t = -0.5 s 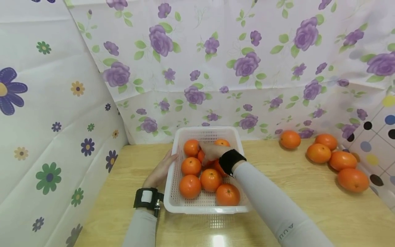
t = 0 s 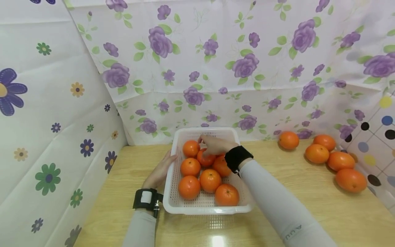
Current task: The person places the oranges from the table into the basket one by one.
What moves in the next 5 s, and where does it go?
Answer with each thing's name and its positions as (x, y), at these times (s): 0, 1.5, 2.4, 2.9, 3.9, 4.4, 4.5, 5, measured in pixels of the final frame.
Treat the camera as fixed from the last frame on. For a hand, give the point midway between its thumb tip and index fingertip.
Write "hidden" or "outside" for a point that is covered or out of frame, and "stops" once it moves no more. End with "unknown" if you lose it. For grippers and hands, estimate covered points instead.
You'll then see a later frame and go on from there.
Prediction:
right hand: (198, 149) (220, 126) (244, 119) (263, 118) (274, 126) (277, 129) (277, 130) (277, 134)

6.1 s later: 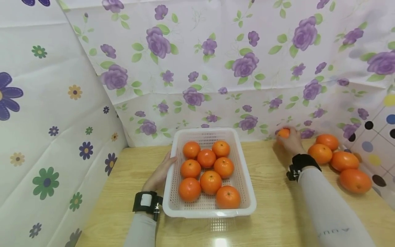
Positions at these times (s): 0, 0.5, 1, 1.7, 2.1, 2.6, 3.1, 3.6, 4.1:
orange: (285, 137) (278, 128) (267, 123) (248, 117) (240, 117) (224, 119) (213, 124) (209, 132) (206, 136)
right hand: (276, 131) (270, 123) (260, 119) (240, 113) (232, 113) (217, 115) (206, 121) (202, 129) (199, 134)

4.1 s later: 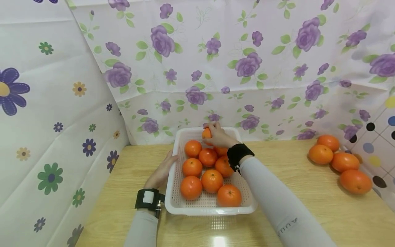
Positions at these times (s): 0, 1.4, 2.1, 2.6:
right hand: (201, 133) (198, 137) (204, 126) (217, 116)

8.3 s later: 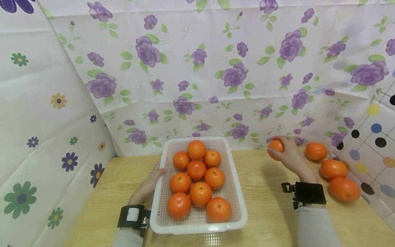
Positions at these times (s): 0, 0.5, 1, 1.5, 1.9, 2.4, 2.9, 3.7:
orange: (276, 149) (266, 148) (253, 148) (241, 145) (233, 144) (214, 146) (203, 151) (180, 158)
right hand: (265, 143) (255, 143) (242, 142) (228, 142) (220, 142) (203, 146) (193, 151) (171, 158)

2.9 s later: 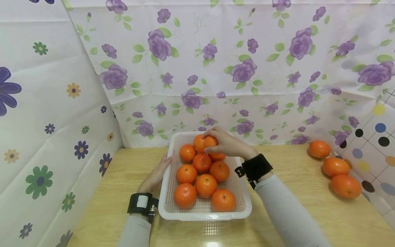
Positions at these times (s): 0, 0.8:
orange: (210, 145) (187, 151)
right hand: (201, 144) (179, 151)

